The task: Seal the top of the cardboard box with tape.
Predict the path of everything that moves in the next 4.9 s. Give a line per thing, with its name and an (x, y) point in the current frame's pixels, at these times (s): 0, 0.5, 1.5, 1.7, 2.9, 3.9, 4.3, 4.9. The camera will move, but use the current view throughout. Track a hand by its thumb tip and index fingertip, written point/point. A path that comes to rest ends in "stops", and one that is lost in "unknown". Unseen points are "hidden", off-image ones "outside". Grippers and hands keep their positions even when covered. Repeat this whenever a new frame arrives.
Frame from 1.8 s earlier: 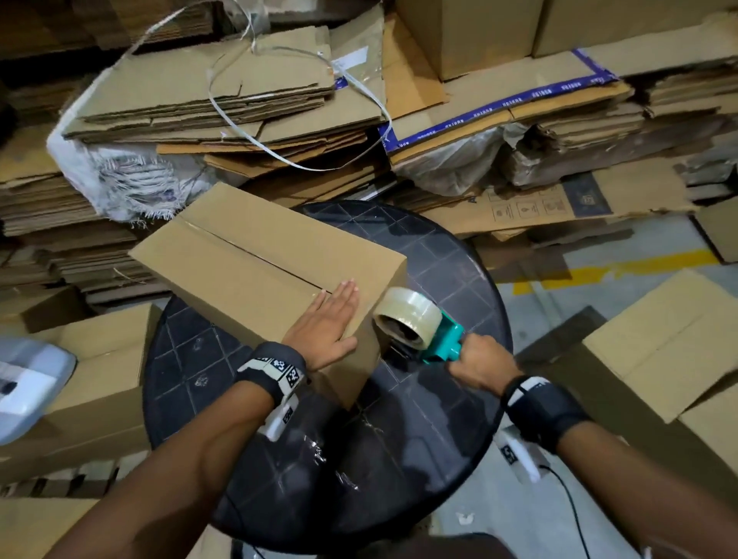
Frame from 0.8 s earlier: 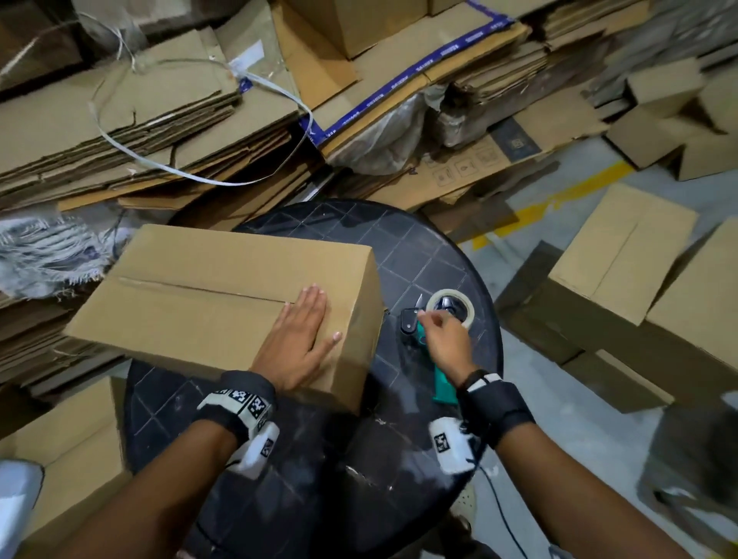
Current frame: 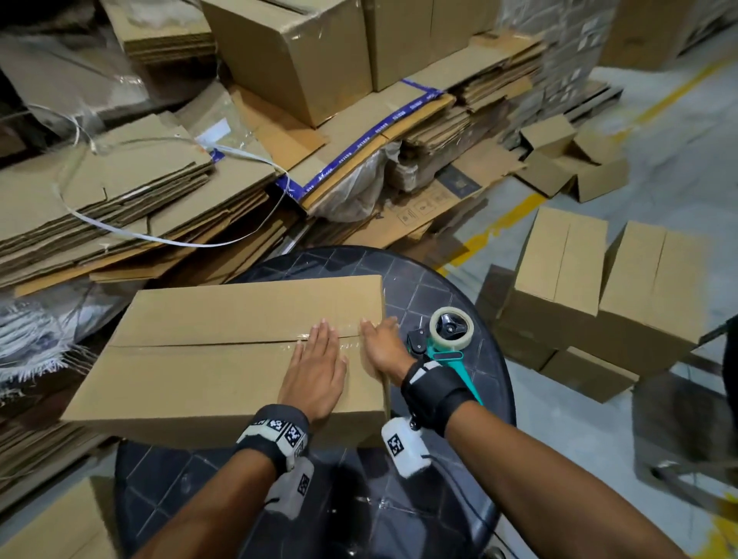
long brown cardboard box: (236, 355) (236, 355) (236, 355) (236, 355) (234, 382) (205, 425) (188, 446) (188, 446)
left hand: (343, 355)/(334, 326) (341, 357)/(332, 326) (341, 356)/(333, 327) (343, 355)/(332, 329) (343, 347)/(321, 326) (334, 366)/(302, 336) (280, 395)/(253, 360) (226, 421)/(202, 390)
right hand: (369, 316)/(395, 323) (365, 331)/(395, 320) (371, 361)/(383, 347) (372, 331)/(375, 336) (352, 304)/(366, 324) (354, 333)/(348, 320) (325, 349)/(328, 320) (325, 348)/(328, 319)

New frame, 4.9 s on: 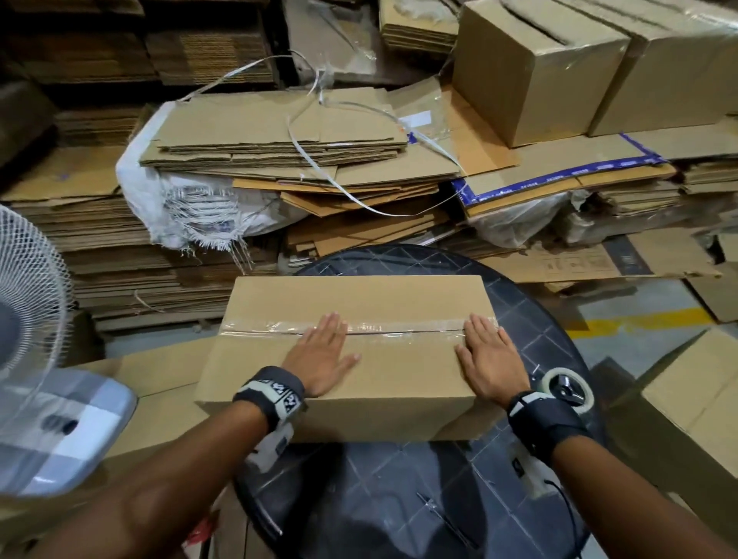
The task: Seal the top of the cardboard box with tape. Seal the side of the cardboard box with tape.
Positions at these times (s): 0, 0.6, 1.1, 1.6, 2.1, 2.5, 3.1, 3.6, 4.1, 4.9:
long brown cardboard box: (355, 352) (355, 352) (355, 352) (355, 352) (355, 352) (358, 357) (386, 326) (396, 312) (408, 305) (407, 303)
left hand: (358, 354)/(345, 320) (306, 355)/(296, 324) (271, 352)/(254, 322) (270, 352)/(254, 322) (250, 337)/(220, 323) (239, 354)/(221, 356) (294, 331)/(275, 322) (338, 339)/(322, 316) (426, 343)/(409, 316) (480, 375)/(470, 333)
right hand: (459, 342)/(467, 319) (388, 347)/(407, 322) (300, 339)/(335, 313) (419, 323)/(463, 300) (342, 363)/(371, 336) (366, 408)/(335, 360) (395, 379)/(398, 356) (423, 358)/(431, 328) (504, 354)/(511, 360) (540, 437)/(549, 447)

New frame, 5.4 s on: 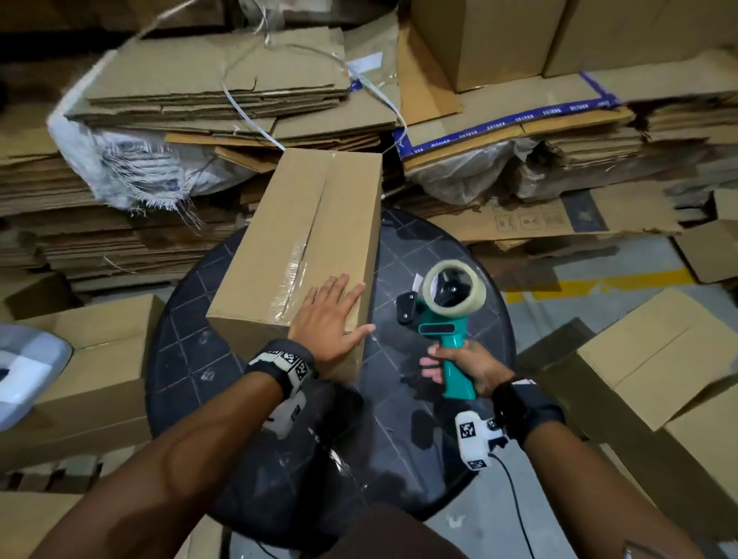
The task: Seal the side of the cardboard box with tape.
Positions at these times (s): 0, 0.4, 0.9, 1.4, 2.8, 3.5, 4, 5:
teal tape dispenser with clear tape roll: (446, 317) (380, 263) (295, 263) (247, 273) (239, 282) (234, 283) (238, 283) (270, 292)
left hand: (374, 323)/(361, 283) (317, 260)/(329, 262) (243, 273)/(257, 278) (207, 288)/(223, 281) (221, 312)/(222, 308) (211, 313)/(209, 311) (198, 312)/(195, 310) (206, 326)/(224, 319)
right hand: (428, 354)/(431, 352) (375, 301)/(382, 303) (294, 300)/(302, 302) (247, 314)/(256, 313) (243, 322)/(249, 321) (236, 322)/(245, 317) (241, 320)/(243, 318) (279, 321)/(285, 317)

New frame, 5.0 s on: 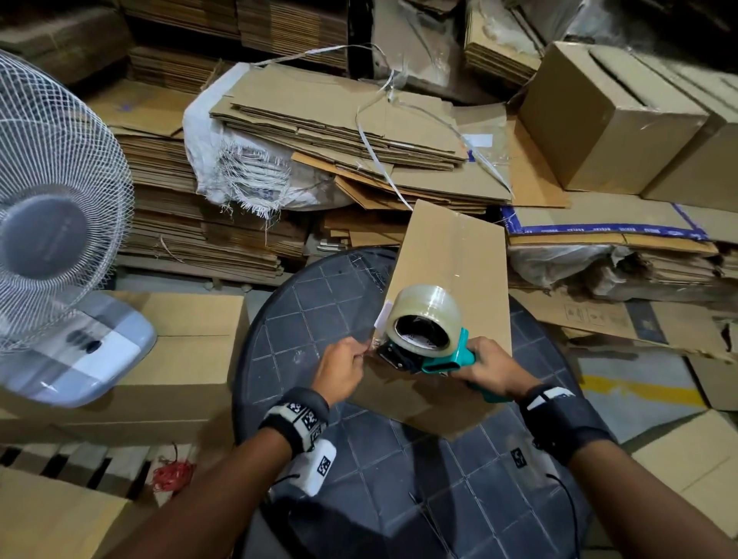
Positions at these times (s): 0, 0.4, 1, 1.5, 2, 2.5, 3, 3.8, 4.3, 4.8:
teal tape dispenser with clear tape roll: (429, 340) (427, 341) (423, 338) (465, 355) (492, 356) (542, 374) (537, 373) (571, 406) (563, 410) (545, 436)
left hand: (355, 356)/(370, 354) (339, 347)/(344, 334) (369, 357)/(381, 353) (373, 340)/(377, 351) (416, 382)/(414, 345) (417, 374)/(411, 346) (468, 395)/(463, 357) (481, 393)/(462, 362) (482, 393)/(463, 358) (476, 400)/(466, 357)
right hand: (448, 374)/(452, 371) (446, 375)/(450, 370) (444, 372)/(451, 368) (495, 390)/(504, 385) (516, 393)/(525, 390) (576, 415)/(583, 413) (573, 411)/(577, 406) (611, 445)/(617, 437) (577, 450)/(580, 454) (539, 447)/(547, 462)

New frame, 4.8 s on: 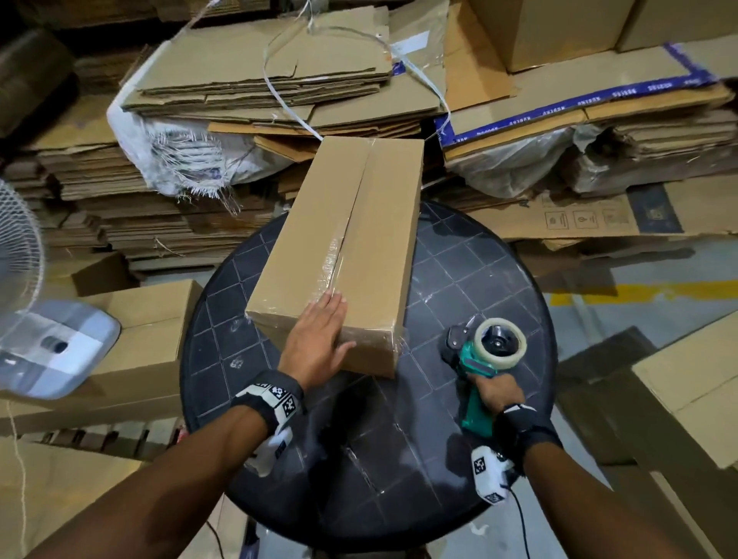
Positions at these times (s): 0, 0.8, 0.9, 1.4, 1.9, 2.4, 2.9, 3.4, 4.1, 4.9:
teal tape dispenser with clear tape roll: (484, 363) (459, 354) stops
left hand: (355, 341)/(343, 298) (310, 325)/(327, 277) (310, 330)/(328, 278) (307, 312)/(317, 278) (254, 283)/(251, 278) (263, 275)/(231, 268) (295, 264)/(283, 233) (297, 291)/(309, 260) (306, 317)/(317, 268) (310, 317)/(320, 273)
right hand: (468, 376)/(484, 389) (333, 326)/(353, 298) (336, 332)/(348, 292) (327, 327)/(348, 294) (324, 323)/(345, 287) (321, 318)/(342, 287) (337, 299)/(363, 276) (303, 311)/(330, 277) (312, 317)/(353, 277) (398, 298)/(388, 294)

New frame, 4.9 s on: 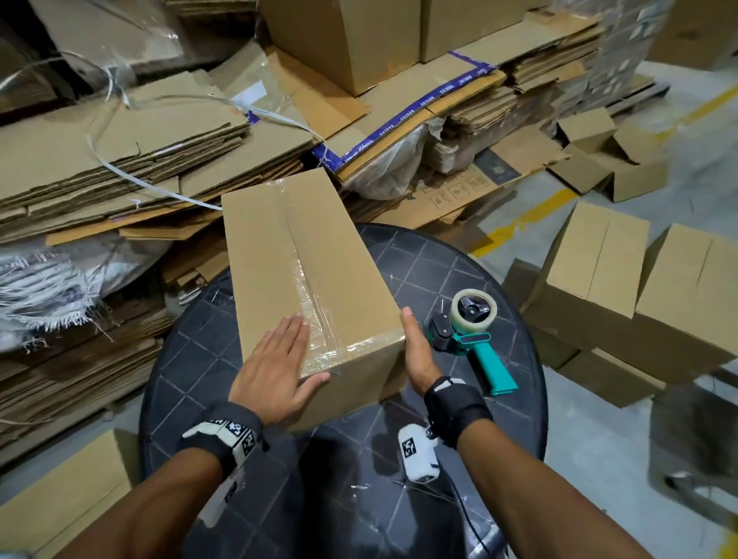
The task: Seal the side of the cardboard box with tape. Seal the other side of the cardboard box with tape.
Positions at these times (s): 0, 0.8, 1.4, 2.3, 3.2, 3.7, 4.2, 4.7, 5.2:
long brown cardboard box: (314, 294) (314, 294) (314, 294) (312, 292) (243, 356) (259, 347) (281, 344) (292, 324) (306, 309)
left hand: (329, 371)/(305, 326) (330, 370)/(304, 322) (333, 376)/(302, 329) (308, 349)/(230, 329) (237, 401)/(213, 365) (240, 402)/(252, 373) (160, 424)/(124, 426) (153, 378)/(127, 370) (251, 387)/(226, 395)
right hand: (399, 307)/(380, 311) (386, 351)/(366, 316) (352, 331)/(381, 295) (336, 349)/(407, 306) (318, 361)/(327, 331) (370, 349)/(346, 312) (355, 322)/(349, 306) (315, 372)/(325, 340) (369, 343)/(370, 316)

